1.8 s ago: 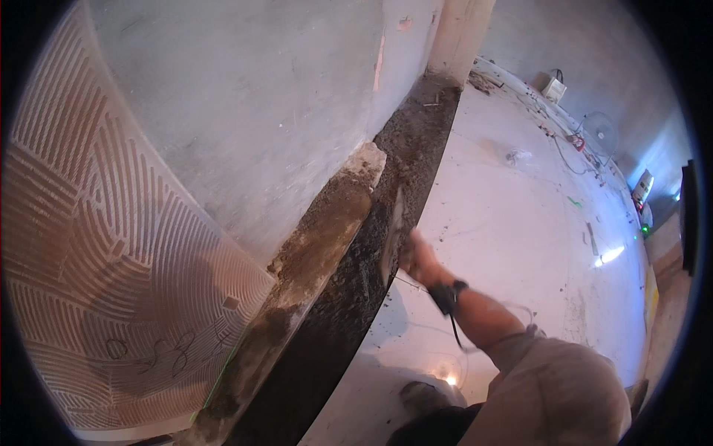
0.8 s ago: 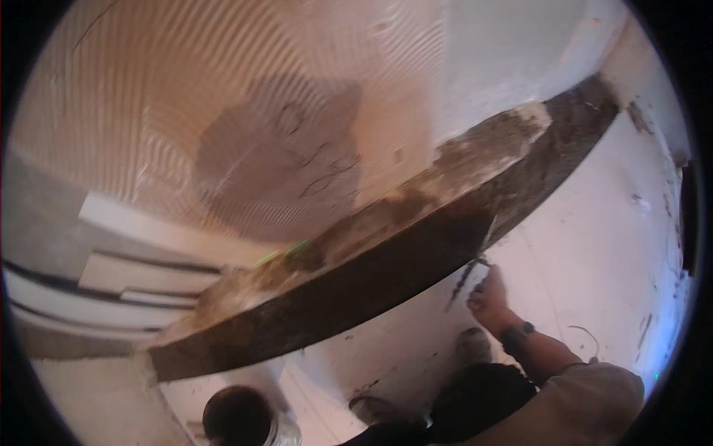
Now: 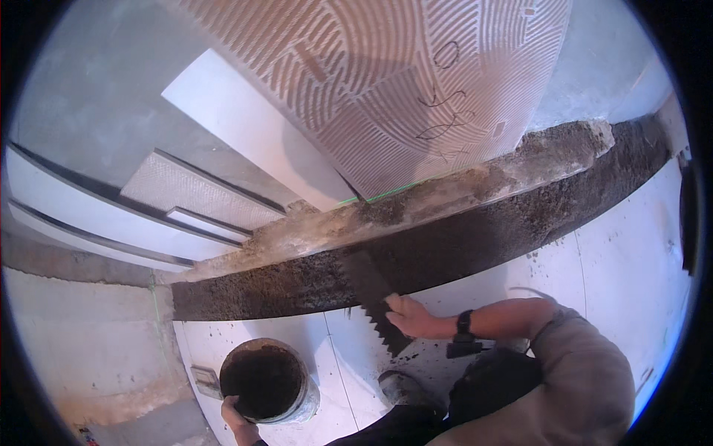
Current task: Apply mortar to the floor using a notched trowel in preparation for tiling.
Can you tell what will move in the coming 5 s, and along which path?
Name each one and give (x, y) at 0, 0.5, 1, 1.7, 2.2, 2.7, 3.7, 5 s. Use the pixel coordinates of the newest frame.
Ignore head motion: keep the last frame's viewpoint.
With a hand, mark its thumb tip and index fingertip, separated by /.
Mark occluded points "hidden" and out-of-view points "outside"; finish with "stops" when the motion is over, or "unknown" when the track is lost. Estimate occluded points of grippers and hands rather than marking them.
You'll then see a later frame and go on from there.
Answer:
notched trowel with wooden handle: (377, 303) (435, 265) (369, 266) (511, 231) hidden hidden hidden (572, 239)
white plastic mortar bucket: (267, 382) (263, 386) (267, 385) (309, 377) (376, 358) (576, 301) hidden (615, 333)
left hand: (235, 395)/(240, 390) (241, 406)/(243, 404) (241, 400)/(243, 397) (239, 384)/(241, 381) (222, 306)/(227, 302) (635, 65)/(614, 68) (674, 292)/(674, 281) (617, 364)/(610, 371)
right hand: (389, 310)/(390, 301) (447, 284)/(438, 276) (362, 266)/(371, 259) (532, 256)/(533, 240) unknown

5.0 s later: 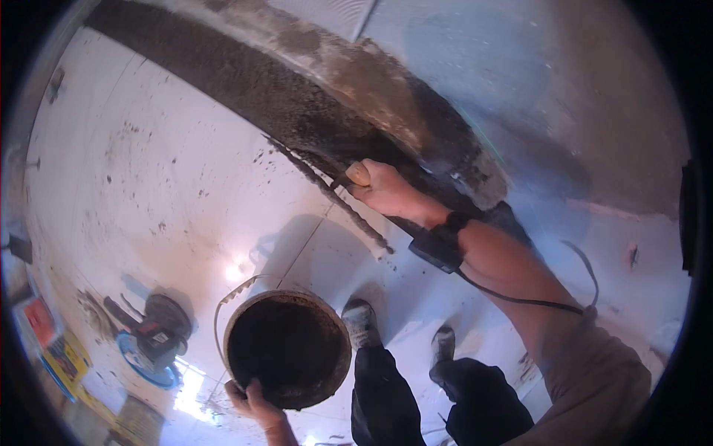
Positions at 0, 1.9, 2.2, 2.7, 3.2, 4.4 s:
notched trowel with wooden handle: (332, 194) (538, 300) (502, 281) (488, 280) (452, 238) (355, 151)
white plastic mortar bucket: (286, 349) (283, 326) (272, 315) (258, 313) (260, 312) (275, 323)
left hand: (254, 380)/(246, 378) (247, 351)/(234, 343) (233, 336)/(223, 331) (224, 347)/(216, 334) (214, 333)/(208, 321) (226, 340)/(216, 343)
right hand: (351, 187)/(360, 175) (541, 306)/(539, 302) (518, 287)/(515, 278) (508, 287)/(505, 280) (487, 251)/(483, 241) (384, 167)/(376, 150)

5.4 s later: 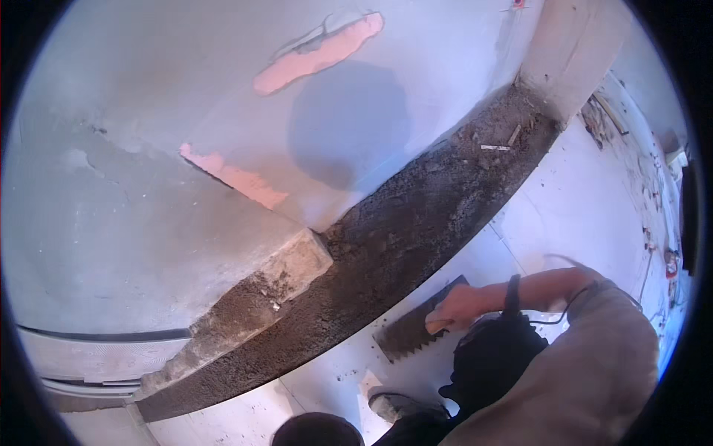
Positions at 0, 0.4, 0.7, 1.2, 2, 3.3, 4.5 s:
notched trowel with wooden handle: (423, 321) (423, 330) (424, 330) (424, 330) (424, 330) (424, 330) (437, 254)
white plastic mortar bucket: (317, 432) (307, 390) (361, 315) (385, 280) (418, 216) (598, 186) (604, 210)
left hand: outside (299, 425)/(290, 426) (324, 313)/(326, 317) (300, 306)/(311, 305) (391, 205)/(360, 212) (287, 333)/(280, 324) (286, 347)/(283, 342)
right hand: (445, 318)/(431, 315) (435, 333)/(427, 324) (416, 335)/(406, 312) (410, 273)/(422, 254) (462, 194)/(453, 200) (595, 198)/(609, 190) (458, 251)/(454, 245)

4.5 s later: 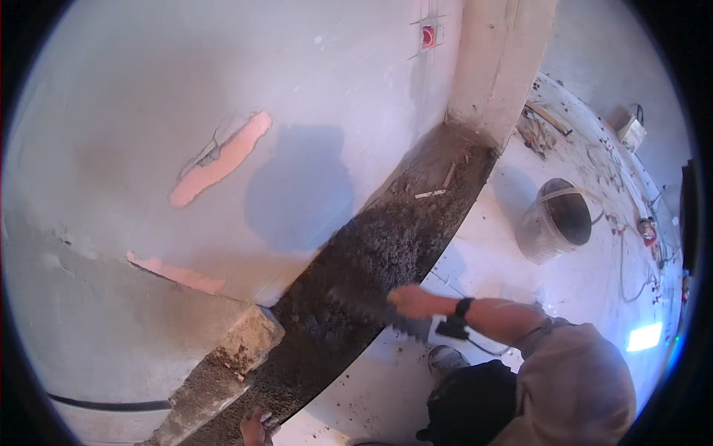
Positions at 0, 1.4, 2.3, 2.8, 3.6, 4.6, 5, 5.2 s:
notched trowel with wooden handle: (384, 309) (336, 310) (350, 335) (319, 320) (395, 249) (390, 284) (382, 285) (403, 261)
left hand: (256, 410)/(254, 407) (246, 411)/(251, 416) (249, 422)/(254, 422) (251, 422)/(255, 425) (257, 413)/(259, 413) (273, 381)/(274, 385) (267, 382)/(269, 383) (263, 390)/(266, 390)
right hand: (402, 303)/(397, 298) (336, 310)/(327, 305) (369, 343)/(356, 340) (316, 336)/(324, 341) (393, 271)/(396, 270) (396, 305)/(394, 300) (388, 307)/(387, 304) (427, 281)/(425, 273)

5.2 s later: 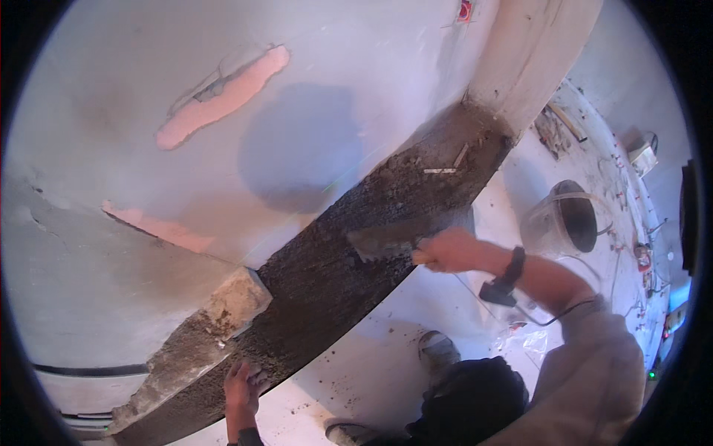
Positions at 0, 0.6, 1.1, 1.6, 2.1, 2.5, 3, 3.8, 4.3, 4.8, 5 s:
notched trowel with wooden handle: (407, 237) (428, 231) (447, 214) (459, 206) (374, 310) (368, 333) (406, 220) (411, 257) (340, 325) (260, 362) (278, 329)
left hand: (244, 360)/(247, 361) (246, 365)/(251, 365) (248, 361)/(249, 365) (242, 377)/(237, 370) (246, 362)/(247, 361) (241, 377)/(242, 383) (234, 393)/(237, 395) (238, 381)/(238, 378) (239, 377)/(242, 377) (233, 401)/(238, 401) (231, 406)/(236, 404)
right hand: (430, 262)/(429, 253) (452, 239)/(451, 239) (474, 229)/(468, 225) (467, 228)/(468, 221) (390, 309)/(395, 313) (383, 334)/(381, 333) (413, 236)/(409, 229) (440, 268)/(427, 268) (355, 333)/(356, 326) (248, 362)/(257, 354) (271, 325)/(285, 316)

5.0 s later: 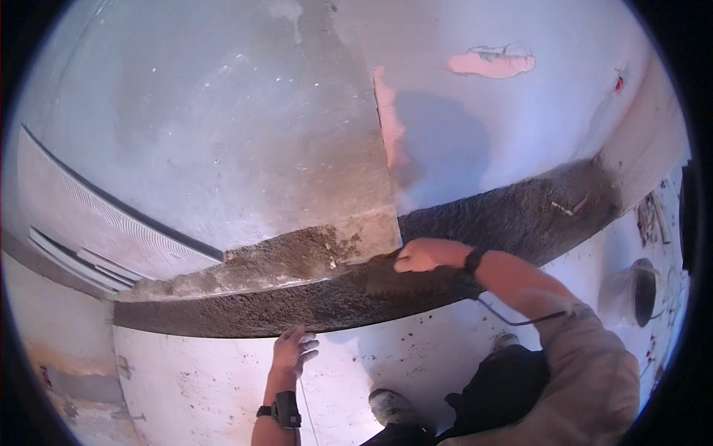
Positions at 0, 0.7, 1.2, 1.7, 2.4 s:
notched trowel with wooden handle: (401, 271) (425, 271) (443, 265) (545, 226) (545, 283)
left hand: (302, 326)/(305, 327) (304, 322)/(308, 323) (315, 299)/(318, 300) (303, 303)/(309, 299) (332, 291)/(335, 290)
right hand: (400, 264)/(411, 264) (421, 263)/(424, 263) (443, 282)/(446, 278) (540, 223)/(541, 231) (544, 302)/(549, 295)

